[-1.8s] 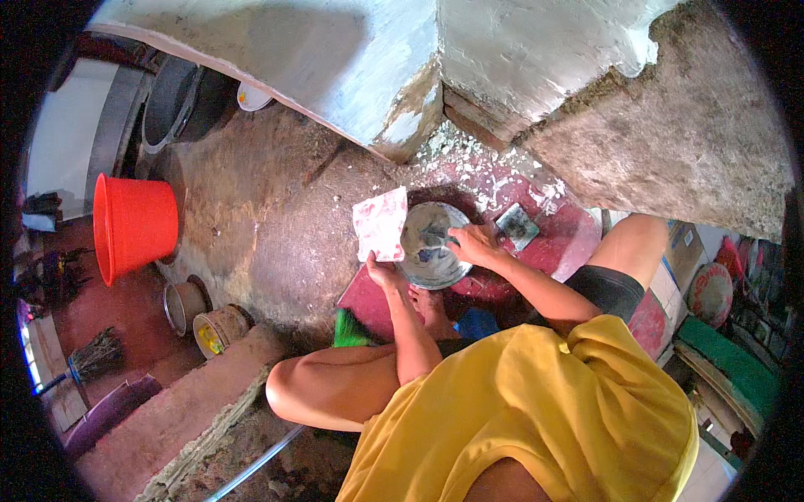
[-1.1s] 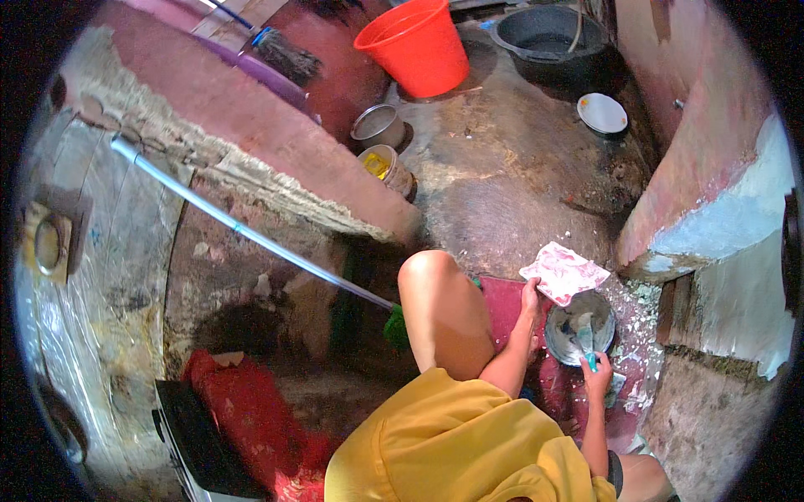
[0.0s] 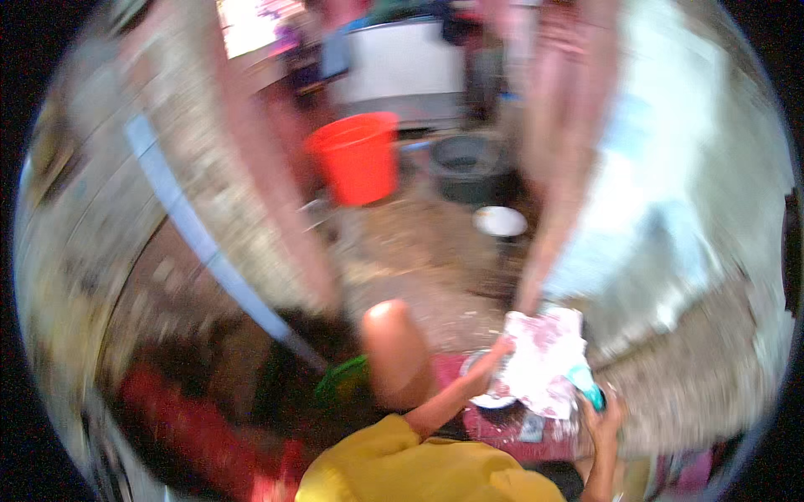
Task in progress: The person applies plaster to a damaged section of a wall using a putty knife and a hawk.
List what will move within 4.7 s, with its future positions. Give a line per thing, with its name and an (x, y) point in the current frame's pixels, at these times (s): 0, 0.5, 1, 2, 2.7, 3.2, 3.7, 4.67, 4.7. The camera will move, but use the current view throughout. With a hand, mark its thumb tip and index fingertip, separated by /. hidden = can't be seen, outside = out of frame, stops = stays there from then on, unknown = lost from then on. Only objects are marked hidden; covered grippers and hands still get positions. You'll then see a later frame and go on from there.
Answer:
teal-handled putty knife: (585, 383) (667, 411) (767, 343) (766, 336) (773, 321) hidden hidden hidden (781, 298)
pink plaster-smeared board (hawk): (545, 360) (617, 397) (687, 385) (695, 394) (694, 390) stops
left hand: (510, 349)/(516, 354) (596, 362)/(611, 352) (664, 351)/(675, 334) (676, 361)/(686, 345) (676, 362)/(685, 345) (673, 361)/(682, 345) (673, 362)/(682, 349) (673, 361)/(683, 339) (673, 360)/(683, 339)
right hand: (584, 402)/(599, 388) (665, 449)/(688, 429) (766, 385)/(762, 386) unknown

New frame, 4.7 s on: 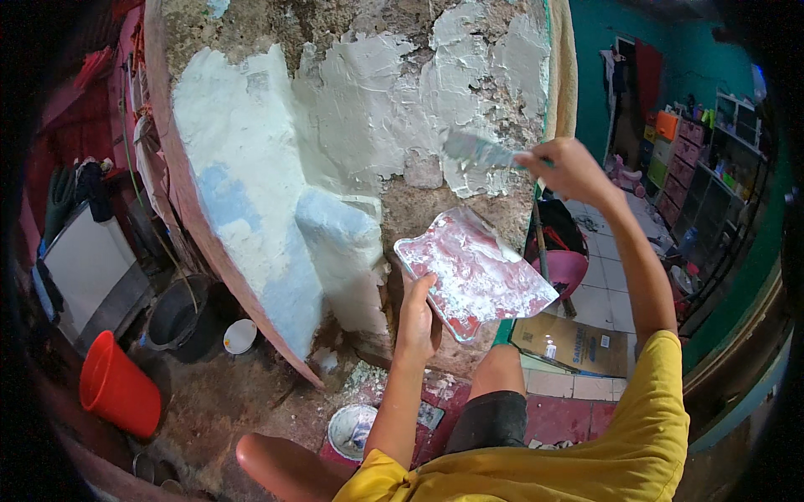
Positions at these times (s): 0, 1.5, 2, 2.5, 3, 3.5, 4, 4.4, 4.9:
teal-handled putty knife: (492, 153) (521, 163) (509, 151) (542, 146) (495, 309) (488, 315) (479, 263) (549, 199) (557, 187)
pink plaster-smeared board (hawk): (472, 272) (469, 271) (472, 273) (476, 272) (418, 318) (389, 318) (419, 308) (457, 283) (465, 283)
left hand: (431, 277)/(432, 257) (425, 279)/(430, 265) (428, 278)/(431, 260) (436, 277)/(440, 263) (386, 332)/(385, 312) (375, 355)/(345, 333) (399, 342)/(375, 317) (433, 314)/(414, 287) (435, 311)/(417, 285)
right hand: (521, 162)/(539, 171) (553, 173)/(564, 177) (541, 162)/(553, 168) (573, 161)/(583, 167) (545, 312)/(533, 295) (532, 333)/(522, 316) (501, 298)/(504, 277) (574, 221)/(564, 216) (589, 194)/(585, 203)

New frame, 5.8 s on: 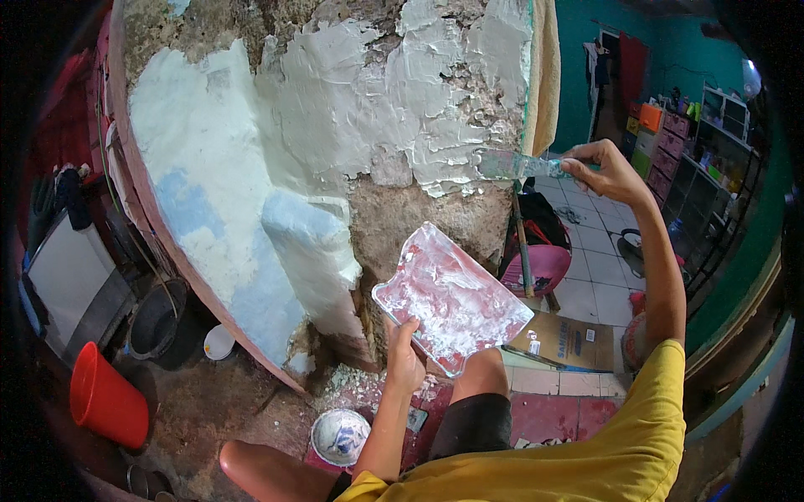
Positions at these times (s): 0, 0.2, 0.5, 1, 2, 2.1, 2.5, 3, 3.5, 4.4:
teal-handled putty knife: (525, 166) (547, 136) (517, 159) (504, 169) (499, 140) (480, 176) (499, 128) (486, 139) (476, 146) (479, 97)
right hand: (564, 164)/(566, 168) (585, 138)/(587, 139) (556, 156)/(558, 161) (539, 168)/(544, 165) (536, 147)/(551, 144) (516, 172)/(532, 166) (536, 136)/(554, 136) (522, 145)/(544, 143) (511, 153)/(533, 149) (511, 108)/(534, 109)

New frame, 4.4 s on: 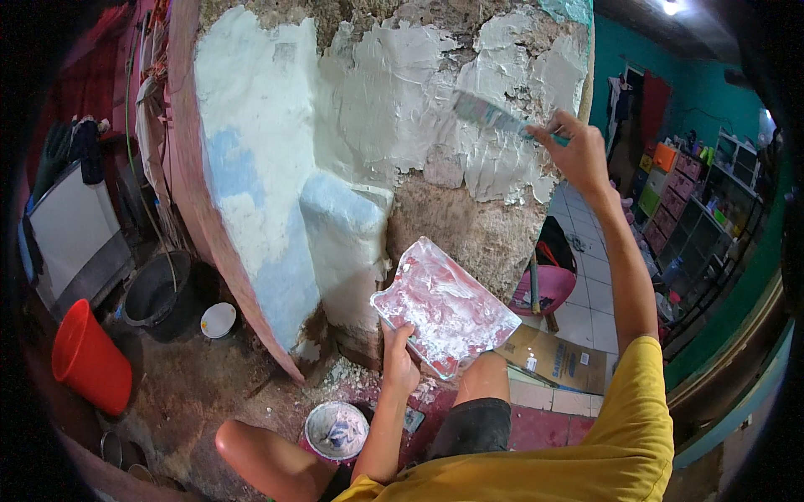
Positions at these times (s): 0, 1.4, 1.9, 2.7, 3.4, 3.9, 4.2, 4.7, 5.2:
teal-handled putty knife: (501, 119) (467, 302) (367, 358) (340, 401) (352, 404) (369, 427) (370, 440) (366, 444) (358, 449)
pink plaster-smeared board (hawk): (441, 306) (366, 359) (274, 390) (266, 437) (310, 450) (312, 457) (318, 467) (302, 463) (314, 458)
left hand: (411, 330)/(398, 303) (330, 367)/(329, 341) (240, 395)/(246, 386) (249, 450)/(255, 448) (291, 456)/(300, 447) (295, 457)/(306, 449) (300, 468)/(311, 460) (280, 461)/(290, 452) (293, 455)/(304, 447)
right hand: (531, 133)/(554, 136) (497, 293)/(504, 297) (409, 362)/(399, 350) (352, 397)/(337, 398) (366, 406)/(359, 401) (381, 427)/(385, 424) (381, 440)/(384, 436) (377, 447)/(373, 438) (361, 457)/(360, 448)

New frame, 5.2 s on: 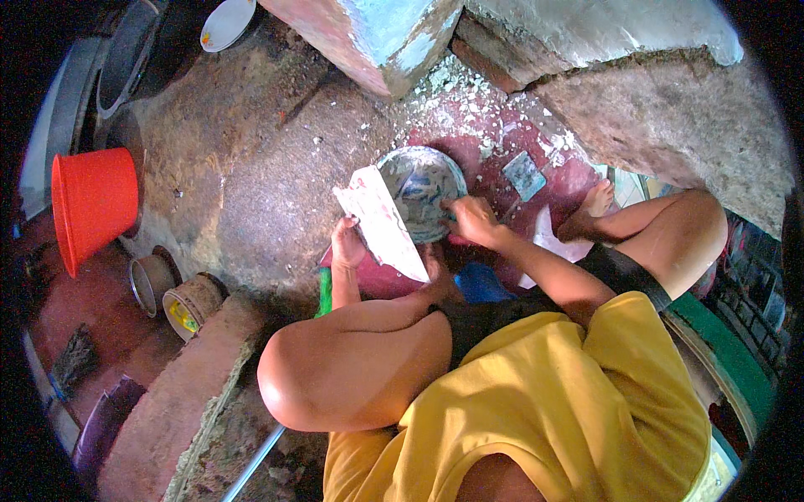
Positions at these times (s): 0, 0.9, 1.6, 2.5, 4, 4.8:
teal-handled putty knife: (442, 207) (433, 200) (427, 202) (471, 201) hidden hidden
pink plaster-smeared board (hawk): (381, 223) (373, 229) (381, 238) (206, 268) hidden hidden
left hand: (352, 224)/(365, 202) (345, 232)/(359, 206) (355, 235)/(368, 212) (230, 237)/(236, 219) unknown
right hand: (444, 222)/(444, 206) (436, 211)/(434, 193) (435, 214)/(431, 201) (508, 225)/(518, 197) unknown

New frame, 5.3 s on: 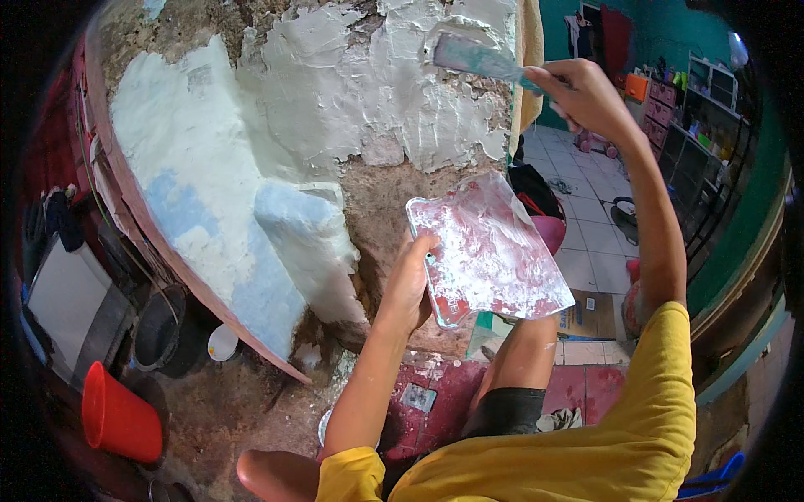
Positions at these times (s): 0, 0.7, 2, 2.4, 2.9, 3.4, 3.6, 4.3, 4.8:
teal-handled putty knife: (490, 64) (516, 78) (480, 20) outside outside (472, 23) (481, 48) (485, 227) (496, 271)
pink plaster-smeared board (hawk): (487, 252) (488, 253) (484, 254) (483, 254) (481, 255) (478, 258) (472, 260) (466, 268) (414, 298)
left hand: (435, 239)/(438, 221) (436, 243)/(441, 226) (434, 247)/(439, 229) (433, 246)/(438, 230) (430, 247)/(433, 244) (430, 253)/(433, 237) (421, 257)/(424, 244) (416, 260)/(425, 246) (369, 300)/(369, 279)
right hand: (531, 77)/(545, 92) (553, 90)/(560, 97) (510, 9)/(527, 5) outside outside (503, 29)/(513, 34) (512, 61)/(526, 72) (525, 219)/(532, 241) (527, 266)/(538, 278)

